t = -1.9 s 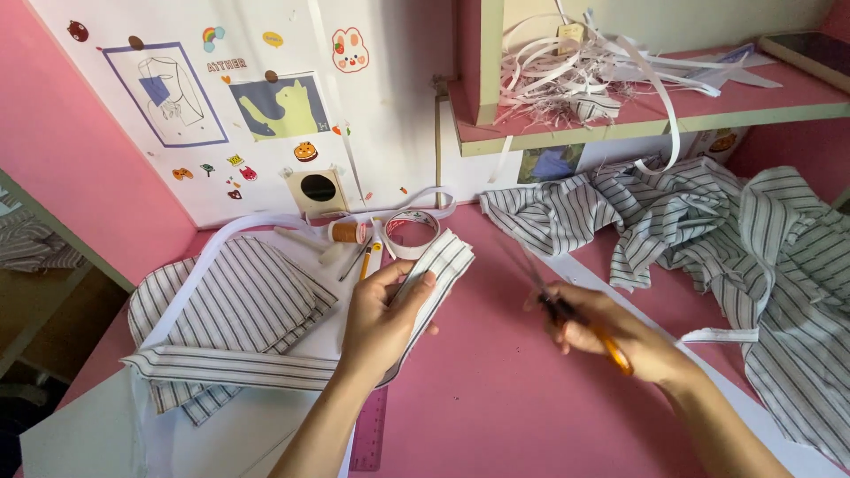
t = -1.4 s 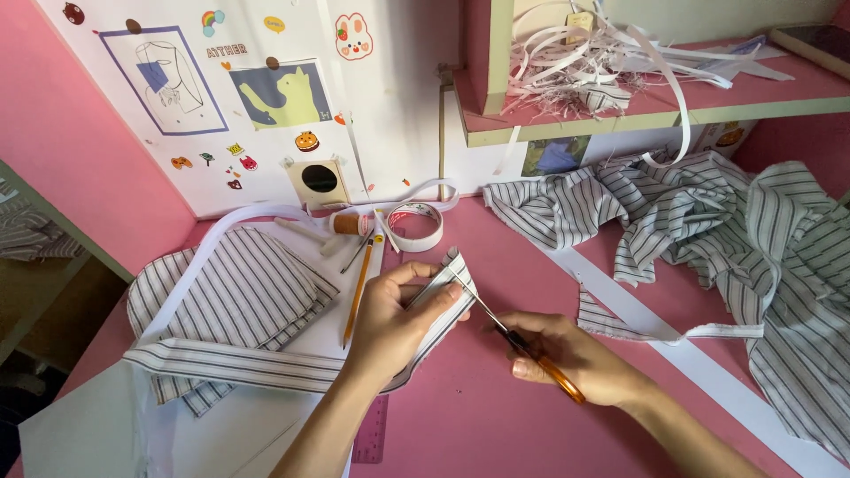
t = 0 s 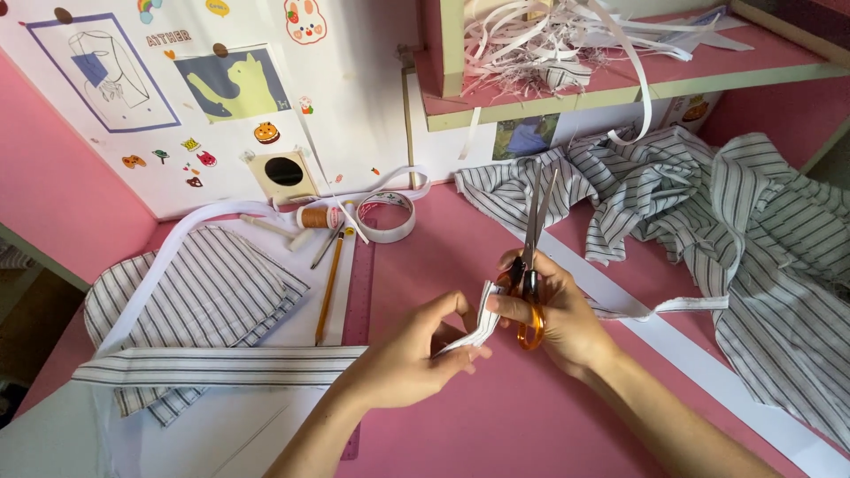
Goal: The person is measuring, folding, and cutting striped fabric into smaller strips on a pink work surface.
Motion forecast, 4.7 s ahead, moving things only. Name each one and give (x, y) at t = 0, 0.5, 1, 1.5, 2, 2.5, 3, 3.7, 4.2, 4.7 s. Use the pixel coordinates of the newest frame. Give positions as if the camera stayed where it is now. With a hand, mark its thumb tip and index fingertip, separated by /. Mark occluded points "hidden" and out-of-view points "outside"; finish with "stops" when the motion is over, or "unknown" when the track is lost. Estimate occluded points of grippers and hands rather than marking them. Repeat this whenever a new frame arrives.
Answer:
orange-handled scissors: (527, 268) (568, 249) (535, 260) (530, 266) (489, 315) (491, 324) (490, 326) (487, 327) (479, 323) (480, 328)
long folded striped fabric strip: (299, 365) (280, 384) (447, 287) (428, 329) (362, 372) (356, 377) (353, 378) (348, 380) (351, 379) (364, 371)
left hand: (478, 348)/(474, 336) (473, 340)/(489, 333) (448, 290)/(449, 283) (453, 283)/(454, 291) (424, 273)/(423, 234) (429, 273)/(411, 242) (424, 275)/(402, 242) (422, 277)/(401, 244) (427, 281)/(405, 247) (429, 284)/(398, 267)
right hand: (489, 304)/(500, 272) (522, 300)/(533, 265) (493, 298)/(508, 266) (495, 284)/(499, 257) (476, 339)/(465, 334) (468, 350)/(464, 333) (463, 352)/(470, 342) (467, 357)/(471, 345) (476, 362)/(476, 346) (474, 368)/(476, 355)

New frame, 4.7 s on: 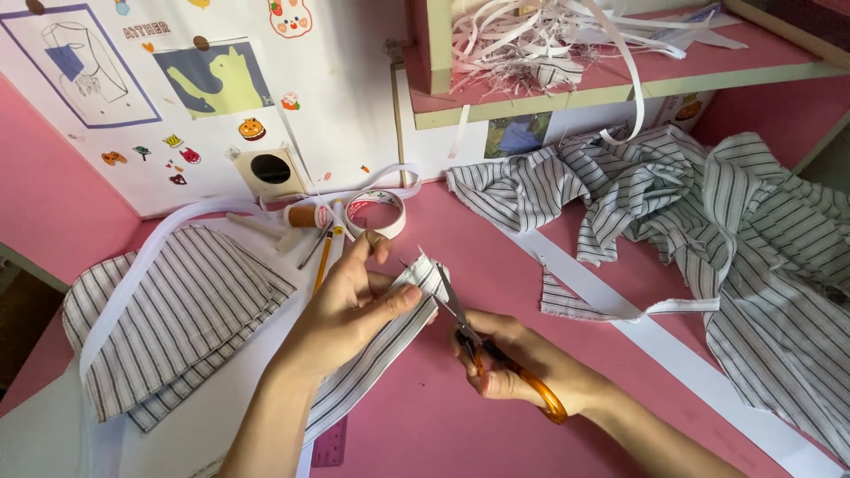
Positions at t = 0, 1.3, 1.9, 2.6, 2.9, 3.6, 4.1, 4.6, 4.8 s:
long folded striped fabric strip: (351, 380) (343, 390) (336, 390) (336, 392) (335, 391) (343, 385) (344, 395) stops
left hand: (418, 290)/(386, 272) (425, 301)/(400, 268) (417, 300)/(390, 266) (420, 302)/(396, 274) (415, 297)/(395, 263) (430, 297)/(434, 248) (441, 315)/(421, 243) (440, 314)/(418, 244) (436, 313)/(414, 248)
right hand: (463, 378)/(466, 363) (447, 374)/(456, 352) (438, 367)/(482, 360) (448, 374)/(479, 363) (453, 369)/(458, 360) (464, 371)/(483, 356) (452, 372)/(453, 353) (445, 368)/(443, 342) (442, 368)/(457, 355)

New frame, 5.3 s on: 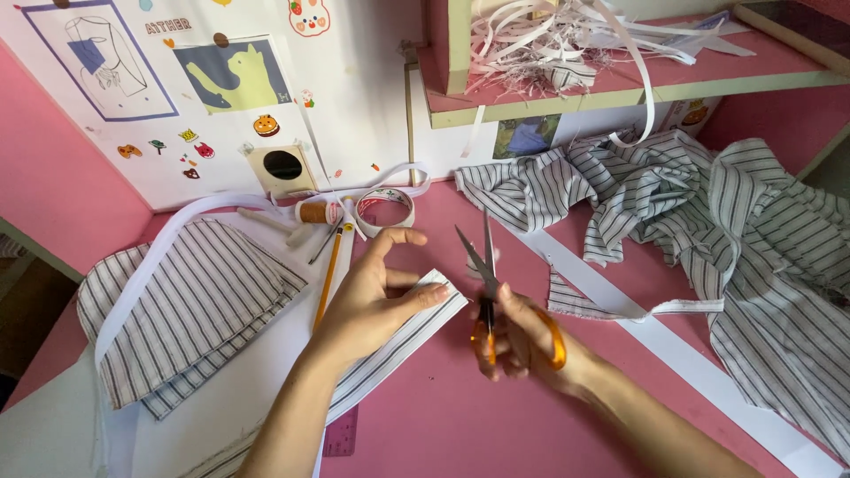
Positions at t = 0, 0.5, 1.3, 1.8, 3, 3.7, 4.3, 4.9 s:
orange-handled scissors: (494, 295) (528, 269) (533, 263) (506, 299) (492, 327) (486, 327) stops
long folded striped fabric strip: (364, 374) (386, 382) (374, 389) (364, 378) (359, 384) (357, 387) stops
left hand: (445, 292)/(428, 251) (462, 296)/(469, 284) (476, 318)/(460, 341) (444, 271)/(441, 290) (450, 292)/(428, 331) (446, 288)/(439, 315) (444, 289)/(446, 310) (443, 287)/(437, 316)
right hand: (506, 283)/(476, 324) (489, 314)/(489, 276) (517, 287)/(519, 265) (479, 310)/(503, 313) (465, 356)/(473, 337) (479, 360)/(490, 351) (465, 365)/(483, 346) (459, 362)/(499, 352)

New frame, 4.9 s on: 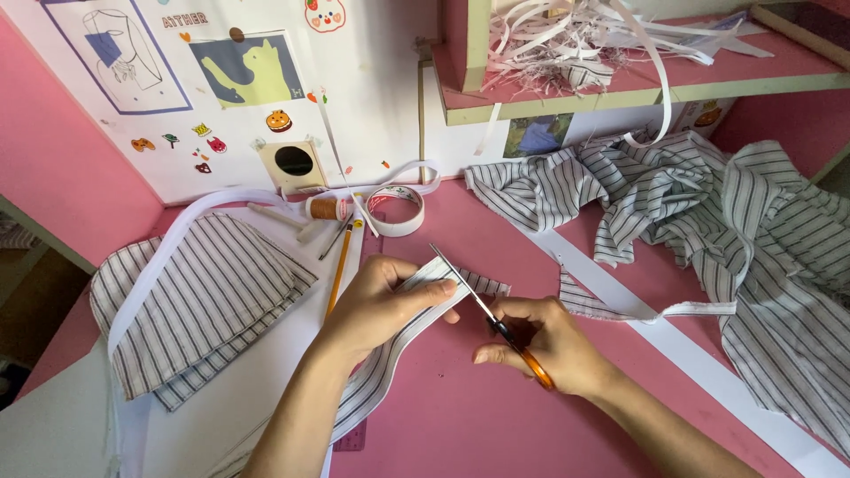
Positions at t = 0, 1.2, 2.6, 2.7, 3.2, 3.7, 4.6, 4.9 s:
orange-handled scissors: (498, 324) (495, 327) (540, 262) (549, 258) (549, 259) (540, 269) (506, 325) (503, 327)
long folded striped fabric strip: (368, 381) (370, 388) (313, 378) (321, 377) (326, 369) (345, 363) (399, 369) (397, 370)
left hand: (459, 283)/(453, 312) (465, 295)/(465, 318) (459, 285)/(472, 262) (473, 295)/(490, 272) (496, 332)/(501, 302) (479, 386)/(474, 350) (478, 295)/(458, 322) (470, 296)/(454, 322)
right hand: (472, 358)/(512, 349) (467, 359)/(506, 344) (506, 290)/(512, 281) (512, 281)/(520, 270) (508, 294)/(529, 283) (507, 290)/(517, 273) (487, 365)/(484, 332) (484, 361)/(488, 337)

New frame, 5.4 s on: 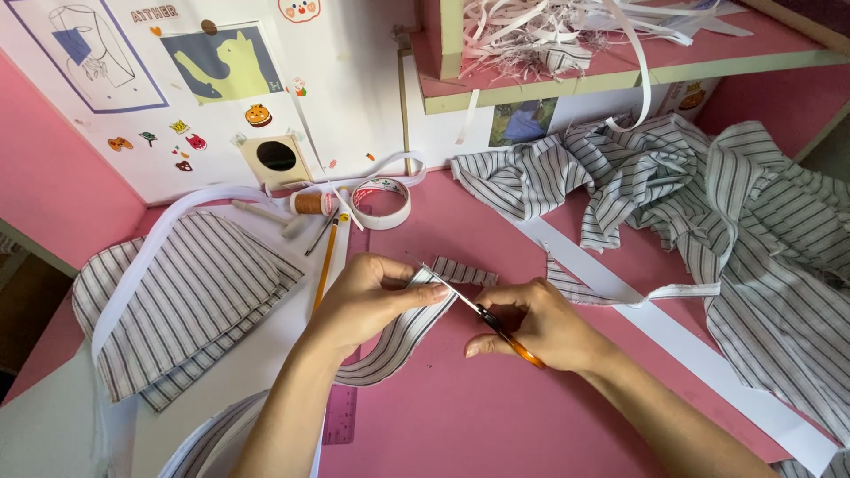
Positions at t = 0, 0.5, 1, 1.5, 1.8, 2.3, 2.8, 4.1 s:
orange-handled scissors: (485, 315) (502, 287) (479, 276) (482, 271) (487, 267) (533, 228) (541, 227) (512, 253)
long folded striped fabric strip: (376, 364) (375, 361) (291, 389) (296, 395) (295, 397) (300, 398) (322, 383) (285, 458)
small striped fabric scrap: (465, 274) (465, 274) (465, 274) (465, 274) (465, 274) (465, 274) (491, 285) hidden
left hand: (437, 293)/(433, 303) (433, 295)/(428, 302) (431, 252)/(424, 238) (393, 237)/(413, 247) (443, 264)/(455, 268) (422, 253)/(431, 254) (471, 292)/(478, 300) (340, 404)/(356, 362)
right hand: (466, 350)/(480, 327) (475, 315)/(491, 314) (519, 314)/(504, 265) (513, 305)/(504, 263) (523, 298)/(507, 249) (548, 267)/(560, 220) (549, 266)/(567, 223) (526, 291)/(516, 243)

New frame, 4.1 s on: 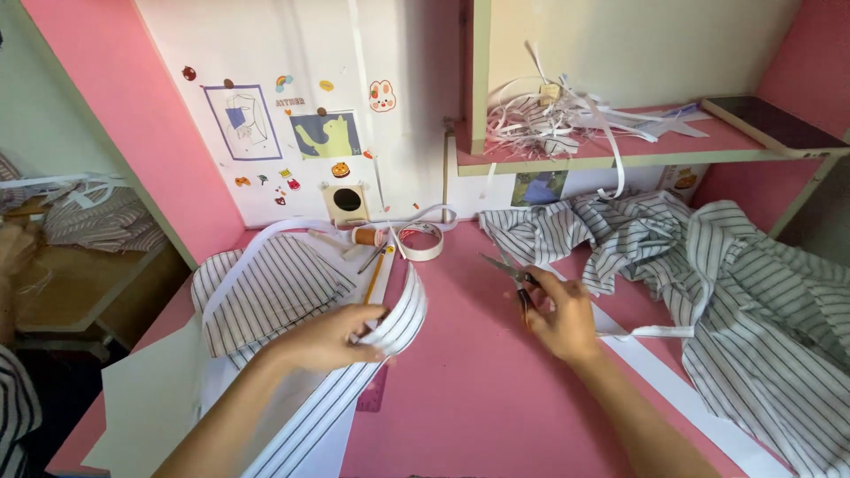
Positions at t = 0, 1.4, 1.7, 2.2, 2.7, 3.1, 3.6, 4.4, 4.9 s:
orange-handled scissors: (519, 278) (516, 322) (488, 337) (489, 341) (489, 340) (624, 323) (632, 331) (562, 284) (588, 288)
long folded striped fabric strip: (339, 392) (468, 349) (472, 356) (459, 350) (459, 350) (456, 351) (423, 364) (468, 300) (419, 351)
left hand: (382, 356)/(395, 332) (366, 350)/(371, 319) (453, 396)/(440, 346) (341, 369)/(315, 333) (365, 370)/(338, 336) (563, 369)/(544, 323) (510, 357)/(522, 334) (474, 311)/(459, 314) (475, 305)/(472, 315)
right hand: (529, 309)/(522, 269) (534, 344)/(529, 310) (493, 359)/(489, 330) (487, 361)/(489, 335) (502, 368)/(486, 330) (599, 333)/(622, 318) (598, 331)/(608, 322) (510, 292)/(538, 288) (535, 291)/(562, 280)

